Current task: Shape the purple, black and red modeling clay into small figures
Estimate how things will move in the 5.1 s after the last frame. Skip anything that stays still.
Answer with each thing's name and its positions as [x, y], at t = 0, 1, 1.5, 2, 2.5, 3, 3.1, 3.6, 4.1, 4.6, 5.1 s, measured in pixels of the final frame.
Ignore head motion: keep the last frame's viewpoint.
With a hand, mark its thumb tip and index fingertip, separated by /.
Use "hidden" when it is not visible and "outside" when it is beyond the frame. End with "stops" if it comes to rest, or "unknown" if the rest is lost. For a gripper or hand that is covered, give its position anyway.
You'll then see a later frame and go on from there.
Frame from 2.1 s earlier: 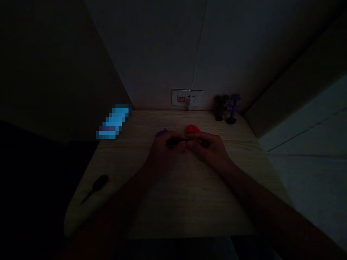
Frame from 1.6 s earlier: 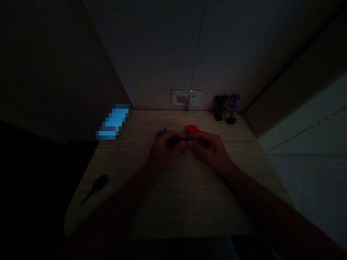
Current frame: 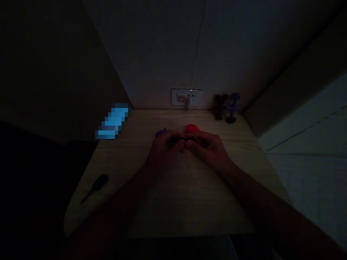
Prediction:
black clay strip: [187, 139] [187, 140] [187, 140] [188, 141] [187, 143] [188, 144] [188, 142] [187, 143] [190, 147] [185, 152] [185, 152]
left hand: [186, 142]/[184, 139] [186, 142]/[184, 139] [186, 142]/[185, 139] [186, 144]/[185, 139] [188, 140]/[184, 140] [188, 143]/[185, 142] [189, 142]/[187, 139] [190, 144]/[185, 144] [158, 128]/[166, 135] [168, 137]/[165, 128] [169, 129]/[165, 124]
right hand: [185, 143]/[183, 138] [185, 145]/[185, 138] [185, 144]/[184, 139] [187, 143]/[185, 138] [188, 143]/[185, 139] [189, 145]/[186, 141] [189, 143]/[186, 140] [186, 144]/[184, 145] [182, 150]/[182, 147] [181, 155]/[178, 147] [192, 137]/[188, 130]

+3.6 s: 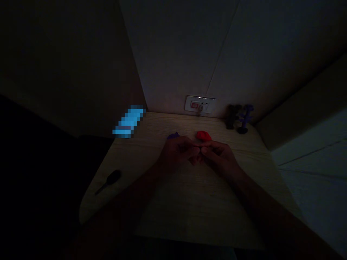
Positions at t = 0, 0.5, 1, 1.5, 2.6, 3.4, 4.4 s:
black clay strip: [201, 149] [202, 153] [196, 157] [196, 158] hidden hidden hidden
purple clay piece: [173, 136] [173, 136] [176, 139] [177, 135] [194, 155] [195, 161] [199, 155]
left hand: [204, 150]/[198, 149] [174, 132]/[179, 139] [180, 141]/[177, 132] [182, 133]/[178, 128] [191, 139]/[190, 151] [192, 140]/[187, 154] [196, 144]/[194, 154]
right hand: [200, 150]/[196, 150] [193, 155]/[193, 152] [191, 160]/[189, 151] [204, 143]/[201, 137] [193, 155]/[200, 163] [197, 152]/[202, 166] [204, 146]/[200, 160]

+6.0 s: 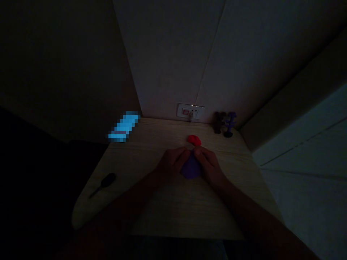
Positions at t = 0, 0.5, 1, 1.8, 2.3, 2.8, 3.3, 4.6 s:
purple clay piece: [191, 166] [189, 166] [189, 161] [188, 164] [189, 157] [189, 159] stops
left hand: [192, 151]/[186, 163] [189, 150]/[184, 161] [189, 147]/[186, 158] [192, 151]/[189, 156] [193, 150]/[191, 154] [191, 149]/[189, 158] [187, 147]/[186, 162] [187, 145]/[184, 161]

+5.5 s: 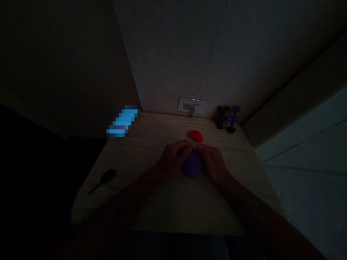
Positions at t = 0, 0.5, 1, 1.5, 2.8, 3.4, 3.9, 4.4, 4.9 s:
purple clay piece: [192, 163] [193, 157] [191, 158] [191, 158] [192, 156] stops
left hand: [193, 146]/[190, 155] [190, 143]/[186, 158] [194, 146]/[187, 156] [193, 146]/[190, 154] [188, 141]/[182, 156] [193, 149]/[190, 153] [191, 146]/[187, 155] [188, 142]/[186, 155] [186, 141]/[183, 156]
right hand: [197, 145]/[201, 161] [197, 143]/[200, 156] [199, 143]/[201, 159] [194, 146]/[197, 161] [199, 143]/[199, 158] [193, 146]/[194, 155] [190, 148]/[194, 154] [191, 148]/[194, 157] [194, 145]/[195, 157]

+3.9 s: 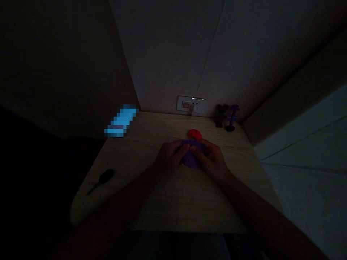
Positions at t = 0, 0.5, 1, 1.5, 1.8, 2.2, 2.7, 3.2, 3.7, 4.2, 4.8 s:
right hand: [189, 147]/[193, 153] [190, 146]/[193, 156] [193, 144]/[194, 156] [198, 141]/[198, 155] [198, 141]/[198, 156] [197, 142]/[197, 155] [193, 146]/[192, 154] stops

